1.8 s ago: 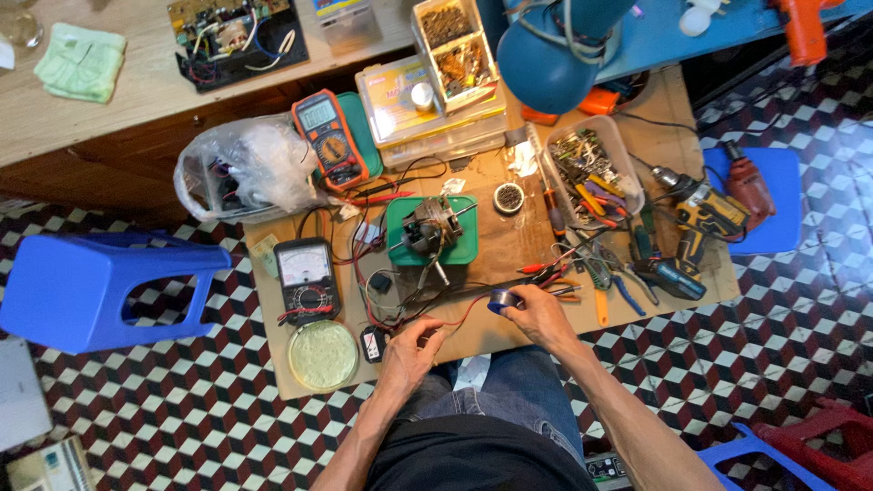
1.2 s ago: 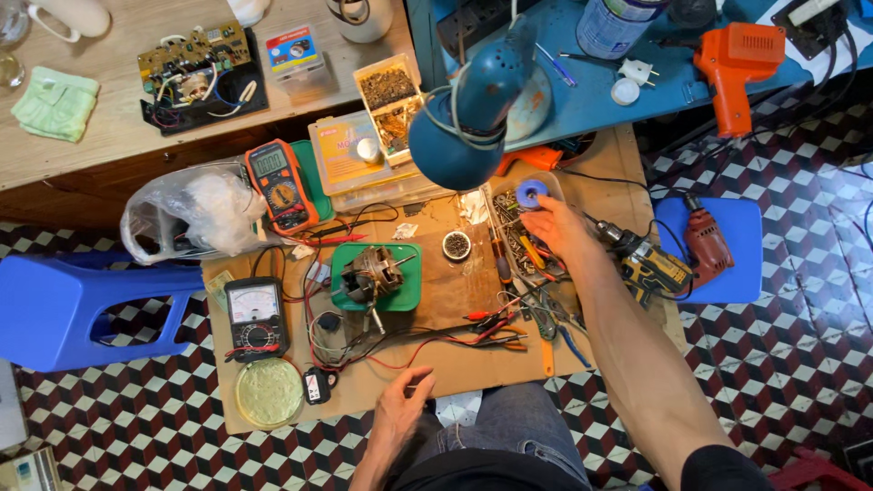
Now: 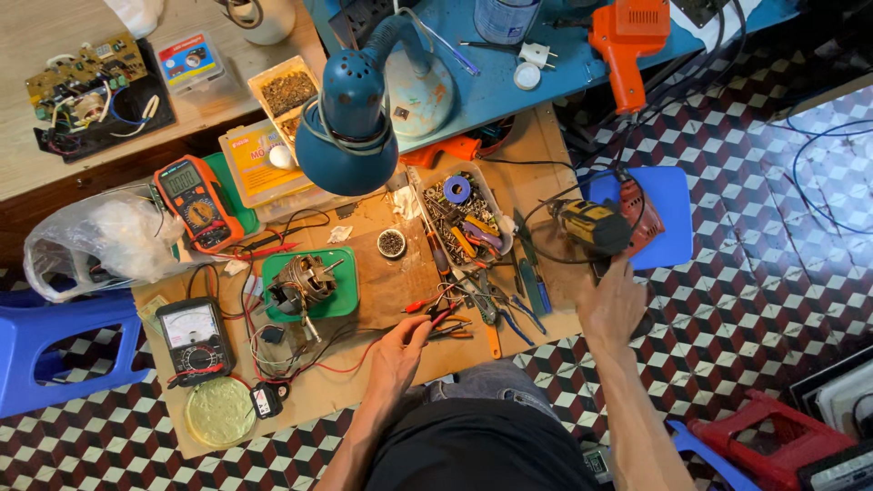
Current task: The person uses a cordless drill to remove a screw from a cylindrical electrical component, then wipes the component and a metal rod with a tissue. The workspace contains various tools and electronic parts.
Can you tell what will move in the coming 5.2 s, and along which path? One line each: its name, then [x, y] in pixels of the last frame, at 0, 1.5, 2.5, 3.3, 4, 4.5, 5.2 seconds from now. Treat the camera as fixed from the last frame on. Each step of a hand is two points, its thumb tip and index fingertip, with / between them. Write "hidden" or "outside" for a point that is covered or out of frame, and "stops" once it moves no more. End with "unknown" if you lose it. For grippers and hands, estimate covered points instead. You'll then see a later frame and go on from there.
yellow and black cordless drill: [597, 235] hidden [536, 274] [503, 260] [430, 288] stops
cylindrical electric motor: [303, 284] [303, 284] [296, 284] [313, 276] [287, 291] [176, 391] [226, 362]
open blue and white tin can: [507, 18] [507, 18] [507, 18] [507, 18] [507, 18] [478, 111] [435, 251]
left hand: [426, 327]/[425, 319] [377, 337]/[369, 314] [318, 305]/[268, 257] [320, 297]/[284, 252] [288, 309]/[243, 275] [185, 382]/[135, 377] [228, 367]/[191, 348]

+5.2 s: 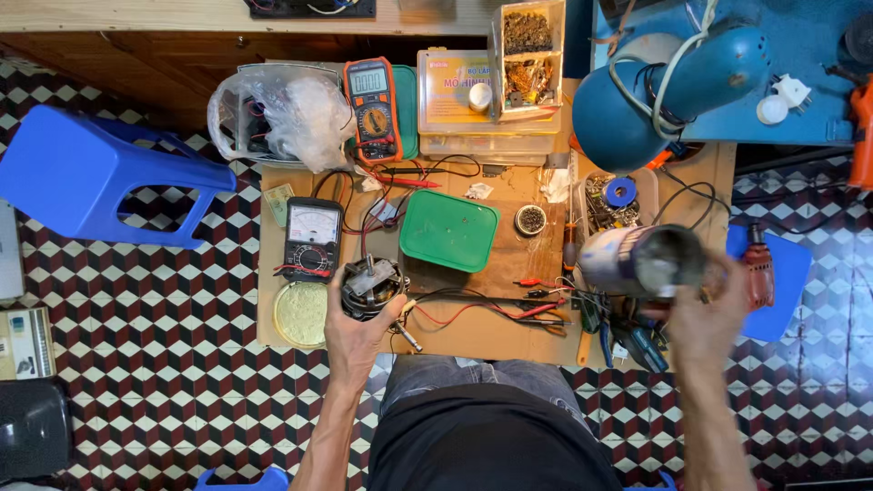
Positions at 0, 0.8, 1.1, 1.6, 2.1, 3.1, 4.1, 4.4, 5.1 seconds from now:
cylindrical electric motor: [371, 288] [384, 300] [395, 296] [413, 296] [456, 272] [479, 254] [447, 250] [453, 240] [509, 243]
open blue and white tin can: [641, 262] [527, 243] [515, 250] [498, 254] [516, 251] [516, 251] [516, 251] [516, 251] hidden
green-lidded plastic box: [447, 232] [447, 232] [437, 234] [401, 225] stops
left hand: [401, 300]/[357, 265] [411, 317]/[369, 277] [426, 317]/[377, 270] [444, 320]/[396, 266] [484, 300]/[439, 238] [508, 285]/[463, 222] [437, 243]/[436, 229] [462, 240]/[441, 217] [522, 268]/[496, 214]
right hand: [681, 275]/[706, 254] [551, 251]/[559, 223] [535, 255]/[541, 227] [516, 254]/[521, 222] [559, 313]/[562, 296] [562, 318]/[563, 303] [554, 324]/[556, 309] [554, 326]/[556, 312] [579, 343]/[580, 331]

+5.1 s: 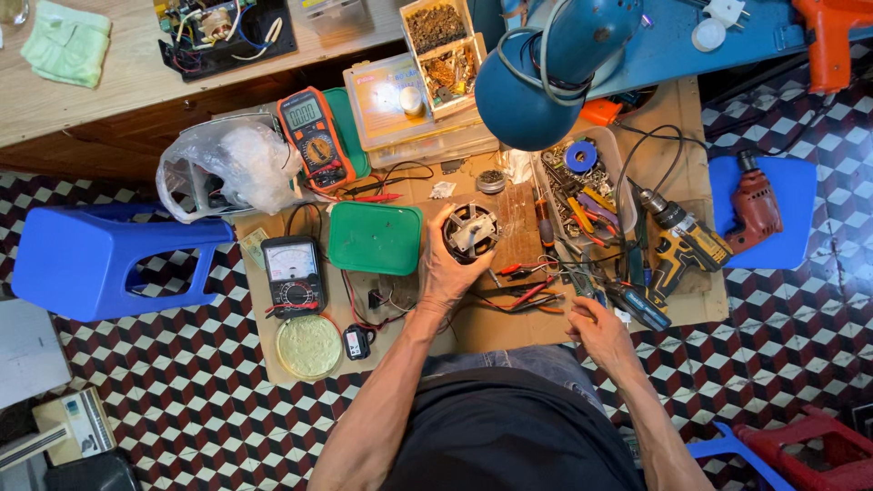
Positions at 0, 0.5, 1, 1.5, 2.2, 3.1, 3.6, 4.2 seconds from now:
yellow and black cordless drill: [682, 243] [672, 242] [716, 264] [688, 280] [659, 263] [611, 206] [595, 182] [578, 183]
left hand: [488, 254]/[448, 207] [491, 254]/[448, 198] [492, 250]/[457, 196] [481, 253]/[462, 192] [499, 250]/[462, 204] [487, 265]/[472, 206] [482, 267]/[480, 209] [478, 268]/[481, 210]
right hand: [575, 312]/[577, 298] [651, 262]/[661, 263] [681, 287]/[694, 281] [663, 286]/[664, 264] [625, 284]/[626, 273] [586, 245]/[586, 221] [589, 233]/[585, 217] [561, 235]/[548, 207]

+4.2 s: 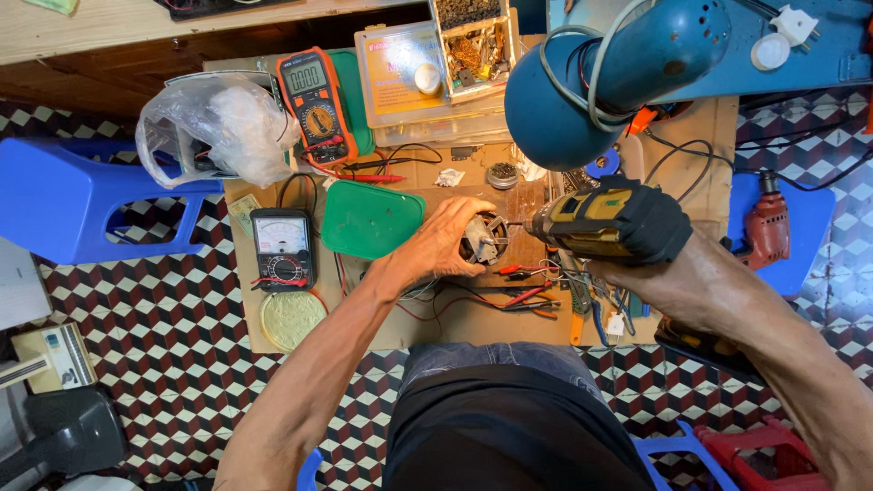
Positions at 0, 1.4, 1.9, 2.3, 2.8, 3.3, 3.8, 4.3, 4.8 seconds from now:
yellow and black cordless drill: [617, 229] [661, 250] [575, 215] [561, 208] [529, 220] [525, 196] [517, 204] [539, 203] [526, 196]
cylindrical electric motor: [483, 239] [480, 230] [474, 225] [469, 229] [469, 228] [470, 226] stops
left hand: [479, 270]/[491, 208] [490, 265]/[469, 194] [490, 260]/[454, 192] [487, 259]/[443, 203] [485, 261]/[450, 195] stops
right hand: [580, 267]/[569, 230] [612, 285]/[619, 235] [534, 262]/[531, 224] [525, 256]/[527, 228] [513, 265]/[510, 235] [489, 250]/[492, 226] [476, 256]/[479, 241] [492, 250]/[503, 227] [484, 244]/[497, 223]

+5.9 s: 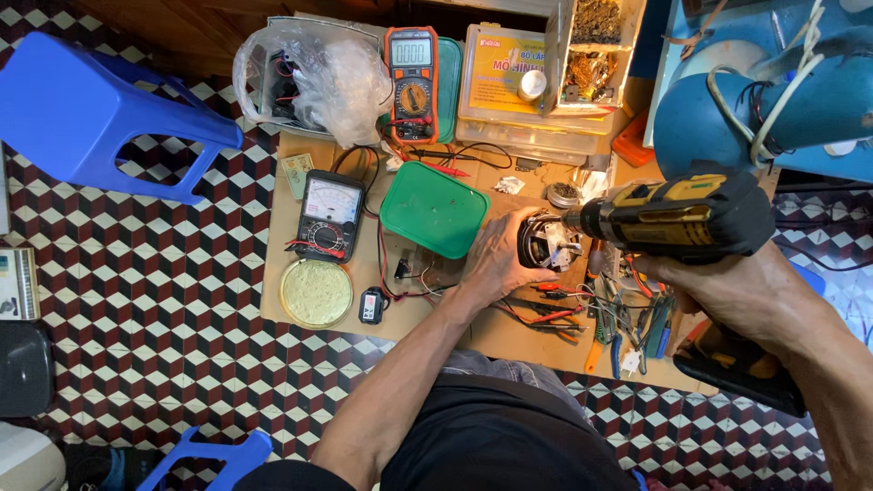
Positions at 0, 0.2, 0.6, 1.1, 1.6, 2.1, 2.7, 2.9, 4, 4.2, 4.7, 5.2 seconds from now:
yellow and black cordless drill: [675, 221] [679, 220] [678, 220] [690, 226] [695, 229] [691, 228] [733, 305] [700, 331] [685, 327] [680, 306] [666, 314] [671, 310]
right hand: [634, 261]/[637, 234] [635, 259]/[635, 228] [638, 262]/[637, 229] [638, 265]/[649, 251] [638, 270]/[644, 254] [635, 270]/[646, 255] [672, 340]/[672, 304] [651, 357]/[656, 339] [648, 353]/[635, 303] [634, 334]/[629, 308] [627, 344]/[612, 294] [629, 339]/[619, 291]

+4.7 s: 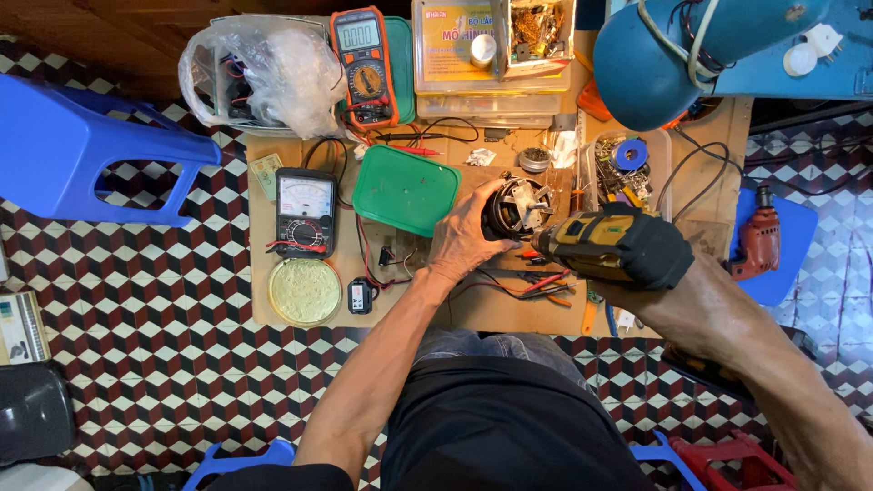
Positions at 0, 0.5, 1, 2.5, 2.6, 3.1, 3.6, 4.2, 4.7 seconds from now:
yellow and black cordless drill: [619, 251] [623, 246] [627, 246] [638, 248] [640, 249] [643, 249] [649, 248] [650, 244] [656, 250]
right hand: [586, 286]/[567, 240] [587, 280]/[573, 237] [592, 281]/[576, 238] [599, 286]/[586, 237] [600, 286]/[589, 237] [597, 283]/[584, 236] [604, 285]/[589, 240] [602, 287]/[596, 247] [617, 287]/[617, 258]

